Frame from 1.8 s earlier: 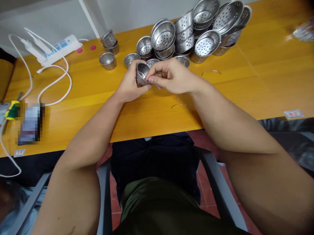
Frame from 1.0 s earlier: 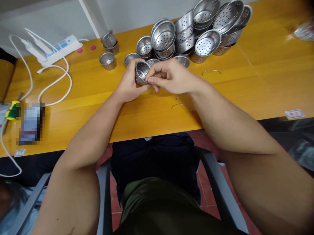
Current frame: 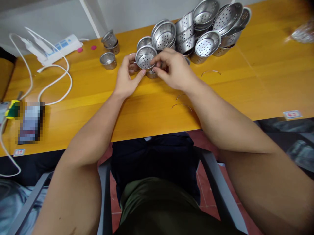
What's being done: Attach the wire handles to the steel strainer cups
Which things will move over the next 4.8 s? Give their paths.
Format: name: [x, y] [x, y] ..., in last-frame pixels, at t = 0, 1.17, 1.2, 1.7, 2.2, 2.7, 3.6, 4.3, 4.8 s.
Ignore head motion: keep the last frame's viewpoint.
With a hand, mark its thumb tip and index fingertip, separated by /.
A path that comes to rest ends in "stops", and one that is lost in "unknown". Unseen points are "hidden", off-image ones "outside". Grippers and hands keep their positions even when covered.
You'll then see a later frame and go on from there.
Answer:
perforated steel strainer cup: [146, 59] [151, 63] [151, 63] [154, 63] [154, 63] [154, 63] hidden hidden hidden
perforated steel strainer cup: [108, 61] [112, 65] [112, 65] [111, 55] [115, 55] [118, 54] [138, 62] [143, 61] [146, 67]
curved wire handle: [182, 97] [182, 97] [182, 97] [182, 97] [183, 94] [176, 93] [159, 43] [161, 40] [156, 53]
left hand: [145, 72]/[139, 57] [119, 66]/[112, 69] [120, 65]/[110, 67] [119, 61]/[101, 45] unknown
right hand: [146, 74]/[150, 67] [152, 72]/[157, 66] [152, 72]/[157, 66] [159, 65]/[163, 63] [191, 95]/[196, 95] [175, 92]/[179, 89] [143, 47]/[151, 51] [155, 44]/[155, 43] [150, 59]/[149, 57]

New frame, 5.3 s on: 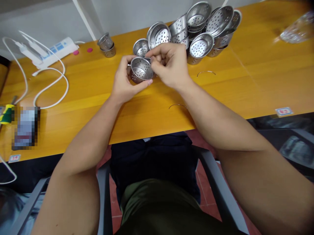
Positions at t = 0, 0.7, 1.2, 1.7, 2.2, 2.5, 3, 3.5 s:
perforated steel strainer cup: [141, 70] [142, 72] [140, 73] [140, 74] [138, 73] [136, 71] [136, 72] [131, 68]
curved wire handle: [146, 58] [144, 66] [143, 69] [142, 71] [141, 73] [138, 73] [139, 74] [135, 71]
left hand: [153, 84]/[139, 61] [152, 90]/[141, 59] [147, 93]/[141, 62] [148, 90]/[140, 63] [141, 96]/[136, 63] [147, 85]/[139, 62] [146, 90]/[138, 62] [140, 79]/[133, 58]
right hand: [141, 65]/[141, 61] [139, 68]/[141, 66] [141, 67]/[143, 67] [138, 64]/[143, 69] [139, 75]/[146, 71] [131, 79]/[146, 72] [134, 80]/[145, 73] [135, 79]/[139, 71]

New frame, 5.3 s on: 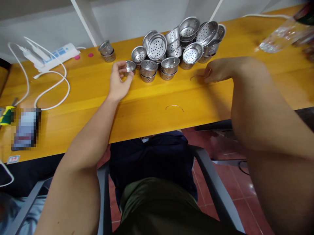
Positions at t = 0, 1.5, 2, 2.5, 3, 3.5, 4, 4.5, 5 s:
perforated steel strainer cup: [105, 48] [105, 48] [105, 48] [105, 48] [105, 48] [105, 48] [105, 52] [104, 51] [139, 79]
perforated steel strainer cup: [109, 57] [109, 57] [109, 57] [109, 57] [109, 57] [109, 57] [109, 58] [109, 65] [109, 65]
curved wire handle: [198, 76] [183, 78] [183, 77] [185, 80] [161, 68] [156, 66] [151, 73] [151, 74] [152, 67]
left hand: [134, 73]/[125, 65] [135, 73]/[126, 69] [136, 74]/[126, 70] [136, 73]/[127, 68] [135, 73]/[125, 68] [113, 60]/[100, 50] [115, 57]/[103, 61] [104, 66]/[89, 50] [135, 95]/[136, 71]
right hand: [203, 81]/[206, 79] [193, 82]/[197, 81] [190, 80]/[189, 80] [186, 85]/[191, 82] [159, 77]/[163, 77] [154, 69]/[154, 69] [144, 77]/[152, 75] [143, 76]/[152, 76] [146, 70]/[151, 66]

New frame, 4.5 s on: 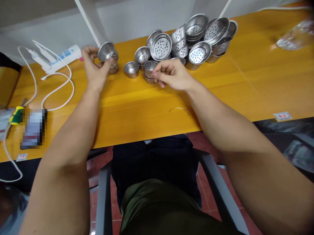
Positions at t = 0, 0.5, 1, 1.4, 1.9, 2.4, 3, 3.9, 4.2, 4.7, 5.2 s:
perforated steel strainer cup: [107, 53] [141, 82] [141, 85] [144, 86] [143, 86] [138, 87] [139, 85] [138, 84] [182, 55] [193, 71] [192, 72]
curved wire handle: [154, 76] [156, 68] [152, 70] [148, 78] [144, 84] [143, 85] [139, 87] [142, 85] hidden hidden hidden
left hand: [107, 67]/[92, 52] [137, 98]/[139, 73] [145, 97]/[138, 77] [146, 102]/[141, 80] [150, 104]/[143, 79] [146, 94]/[141, 83] [148, 97]/[141, 79] [144, 91]/[137, 75] [143, 91]/[138, 77] [143, 88]/[138, 81] [142, 91]/[141, 85]
right hand: [145, 78]/[156, 77] [149, 71]/[155, 67] [146, 74]/[151, 72] [143, 84]/[149, 79] [141, 84]/[145, 80] [138, 93]/[148, 84] [138, 92]/[145, 86] [140, 93]/[143, 85] [182, 54]/[194, 56] [189, 77]/[191, 75] [182, 109]/[183, 109]

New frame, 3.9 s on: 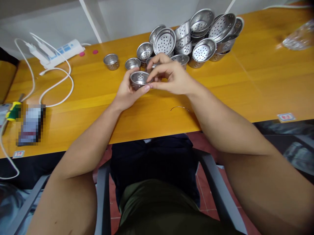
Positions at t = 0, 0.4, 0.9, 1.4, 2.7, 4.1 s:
perforated steel strainer cup: [140, 80] [187, 50] [196, 69] stops
curved wire handle: [181, 107] [181, 107] [181, 107] [179, 105] [169, 99] [143, 63]
left hand: [145, 88]/[139, 71] [144, 88]/[140, 74] [145, 85]/[140, 78] [143, 88]/[142, 81] [143, 87]/[142, 81] [141, 81]/[138, 79]
right hand: [142, 90]/[145, 82] [187, 49]/[200, 51] [193, 75]/[194, 73] [184, 108]/[185, 108] [174, 103]/[171, 102] [135, 71]/[147, 77]

